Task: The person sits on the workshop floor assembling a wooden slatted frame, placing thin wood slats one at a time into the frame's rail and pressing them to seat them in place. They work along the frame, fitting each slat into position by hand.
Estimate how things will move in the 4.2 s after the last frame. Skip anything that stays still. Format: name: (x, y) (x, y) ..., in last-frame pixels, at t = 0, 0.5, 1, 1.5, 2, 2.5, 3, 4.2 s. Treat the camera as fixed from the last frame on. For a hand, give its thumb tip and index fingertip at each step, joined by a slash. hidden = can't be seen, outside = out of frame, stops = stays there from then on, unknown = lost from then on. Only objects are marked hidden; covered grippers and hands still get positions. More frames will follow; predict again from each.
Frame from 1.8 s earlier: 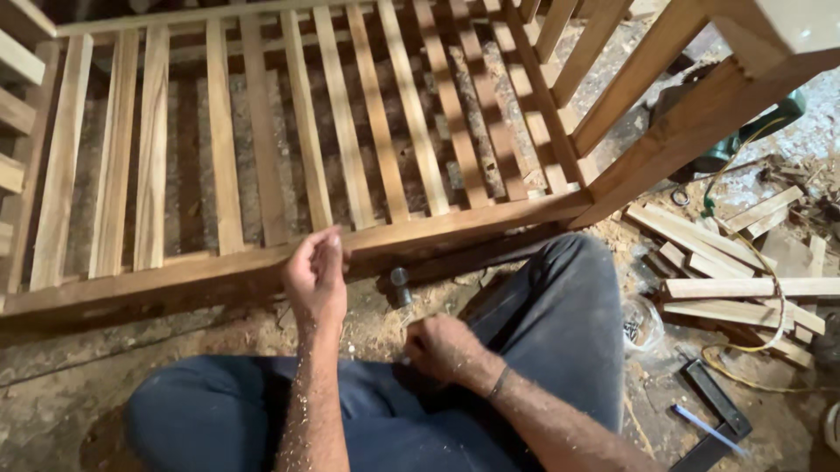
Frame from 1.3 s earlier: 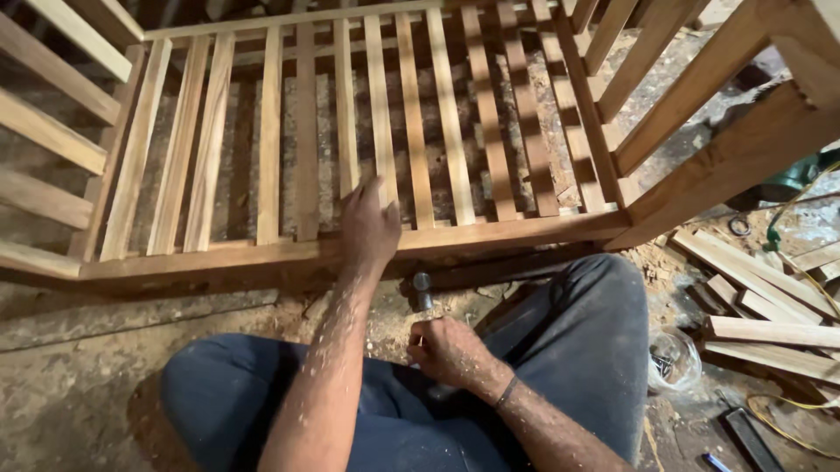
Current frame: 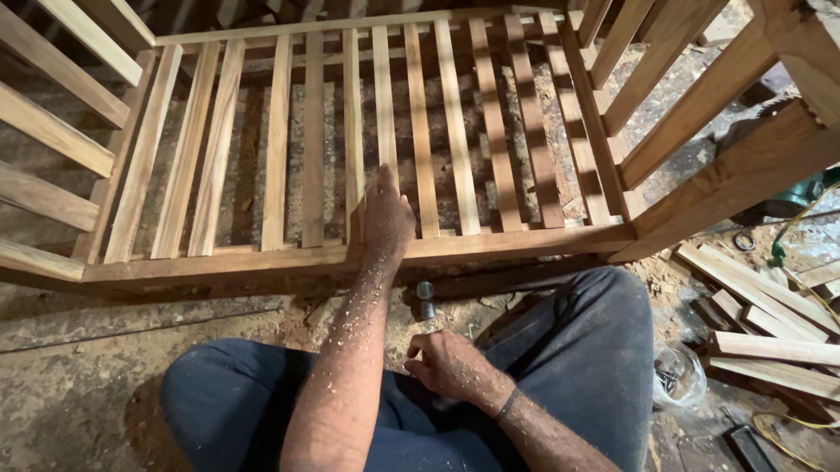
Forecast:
left hand: (405, 196)/(383, 163) (401, 197)/(379, 165) (405, 195)/(378, 166) (385, 191)/(384, 183) (343, 195)/(343, 181) (366, 205)/(349, 171) (368, 205)/(350, 171) (365, 201)/(343, 166)

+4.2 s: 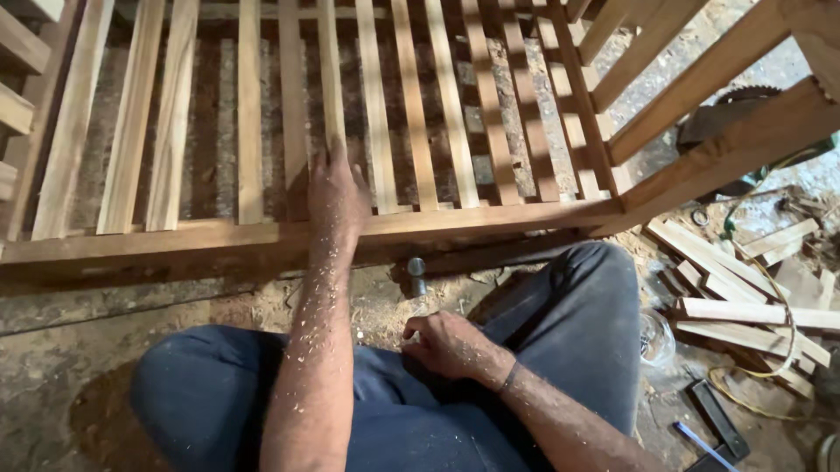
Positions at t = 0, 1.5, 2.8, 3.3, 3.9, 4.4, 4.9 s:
left hand: (357, 165)/(333, 125) (411, 204)/(403, 197) (404, 197)/(377, 204) (433, 204)/(407, 203) (431, 208)/(400, 212) (428, 229)/(409, 213) (399, 234)/(385, 225)
right hand: (408, 348)/(413, 340) (464, 201)/(470, 194) (454, 205)/(463, 204) (459, 200)/(483, 202) (461, 199)/(487, 206) (460, 198)/(486, 206) (476, 205)/(495, 204)

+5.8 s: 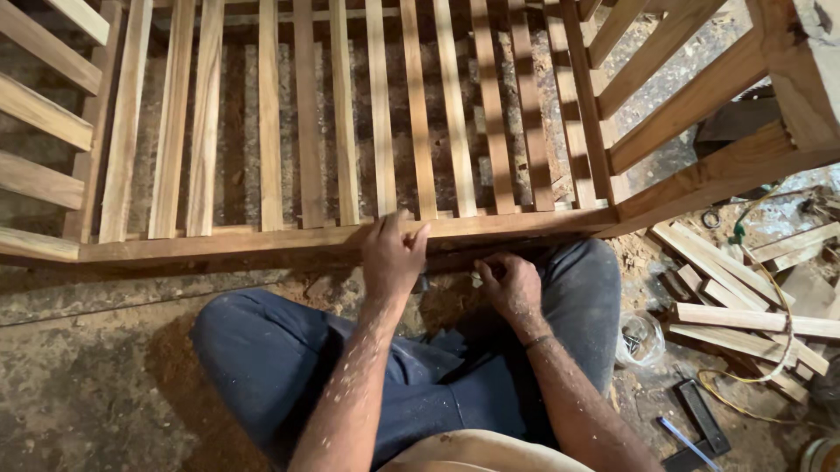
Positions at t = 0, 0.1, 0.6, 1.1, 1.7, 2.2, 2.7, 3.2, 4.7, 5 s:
left hand: (428, 227)/(408, 218) (439, 217)/(411, 215) (442, 208)/(419, 215) (437, 215)/(416, 214) (394, 225)/(374, 225) (394, 219)/(376, 225) (395, 218)/(380, 226) (361, 220)/(339, 224) (327, 220)/(301, 225) (323, 218)/(302, 229)
right hand: (476, 264)/(486, 264) (478, 263)/(487, 263) (477, 262)/(486, 264) (470, 272)/(476, 263) (452, 274)/(451, 246) (452, 274)/(446, 244) (452, 273)/(449, 247) (453, 274)/(447, 247) (465, 285)/(472, 266) (461, 283)/(469, 268)

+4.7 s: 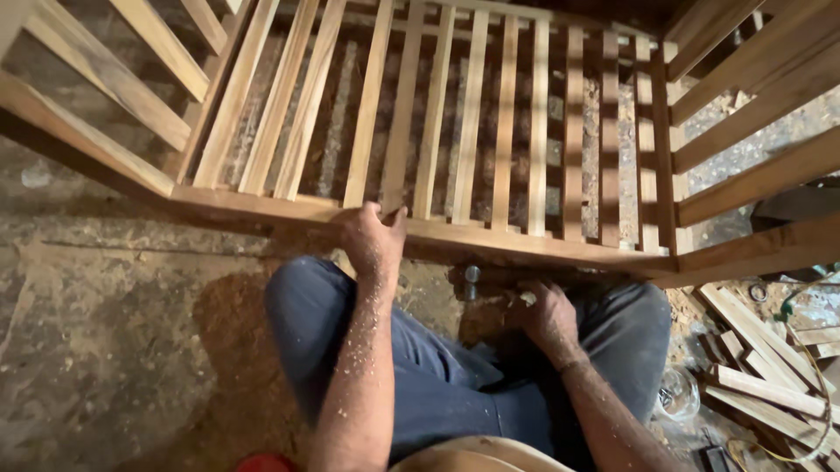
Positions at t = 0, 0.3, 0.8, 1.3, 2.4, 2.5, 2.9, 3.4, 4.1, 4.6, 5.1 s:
left hand: (403, 209)/(377, 208) (399, 206)/(376, 213) (391, 206)/(371, 214) (389, 210)/(364, 207) (337, 189)/(327, 182) (338, 191)/(329, 185) (315, 205)/(308, 205) (345, 202)/(333, 203) (358, 199)/(338, 205) (356, 195)/(335, 201) (354, 195)/(332, 194)
right hand: (514, 301)/(523, 285) (510, 298)/(520, 286) (514, 299)/(519, 288) (517, 303)/(523, 287) (670, 313)/(658, 304) (679, 316)/(664, 305) (690, 320)/(673, 307) (663, 307)/(655, 300) stops

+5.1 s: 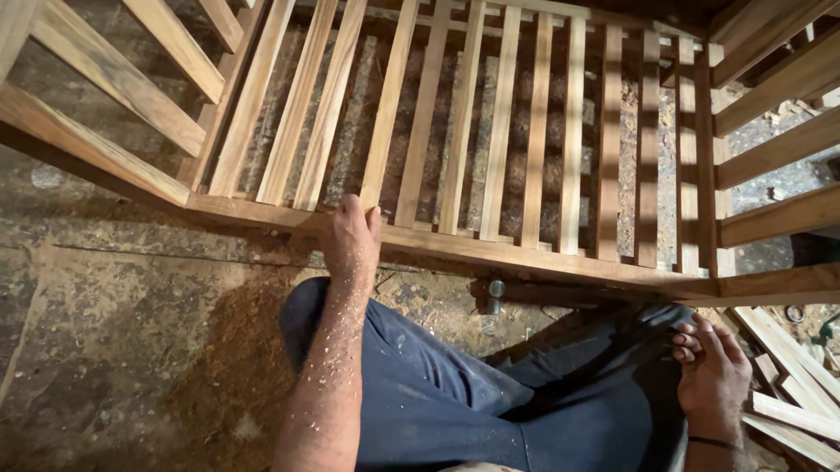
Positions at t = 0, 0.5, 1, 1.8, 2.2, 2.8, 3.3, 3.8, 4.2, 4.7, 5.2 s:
pale wooden slat with dark grain streaks: (332, 98) (332, 98) (332, 98) (332, 98) (337, 85) (340, 86) (352, 95) stops
left hand: (379, 208)/(356, 208) (376, 209)/(355, 205) (374, 208)/(354, 199) (380, 210)/(359, 209) (339, 182)/(319, 166) (329, 183)/(326, 156) (342, 175)/(323, 144) (346, 176)/(326, 145) (349, 173)/(326, 138) (348, 173)/(336, 140) (349, 174)/(337, 139)
right hand: (706, 327)/(698, 320) (706, 326)/(699, 317) (560, 342)/(561, 333) (563, 328)/(567, 320) stops

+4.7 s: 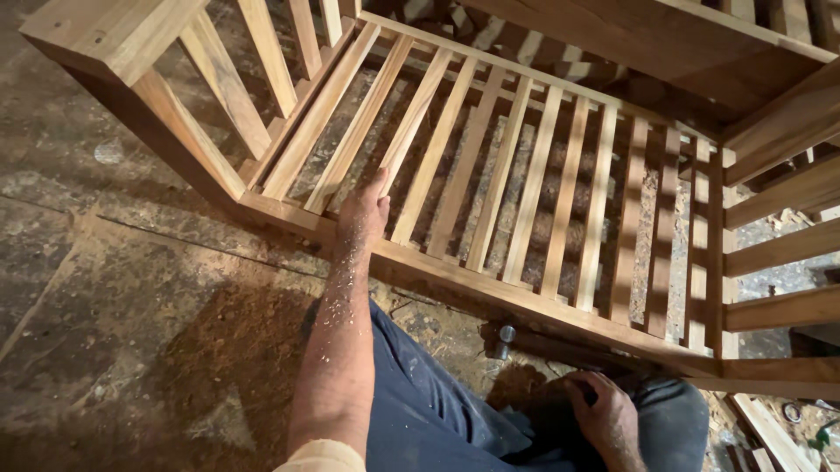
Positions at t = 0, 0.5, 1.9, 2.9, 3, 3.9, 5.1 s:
left hand: (388, 200)/(384, 168) (389, 200)/(386, 168) (383, 194)/(373, 166) (428, 198)/(425, 163) (428, 199)/(424, 166) (425, 196)/(422, 162) (421, 197)/(419, 162)

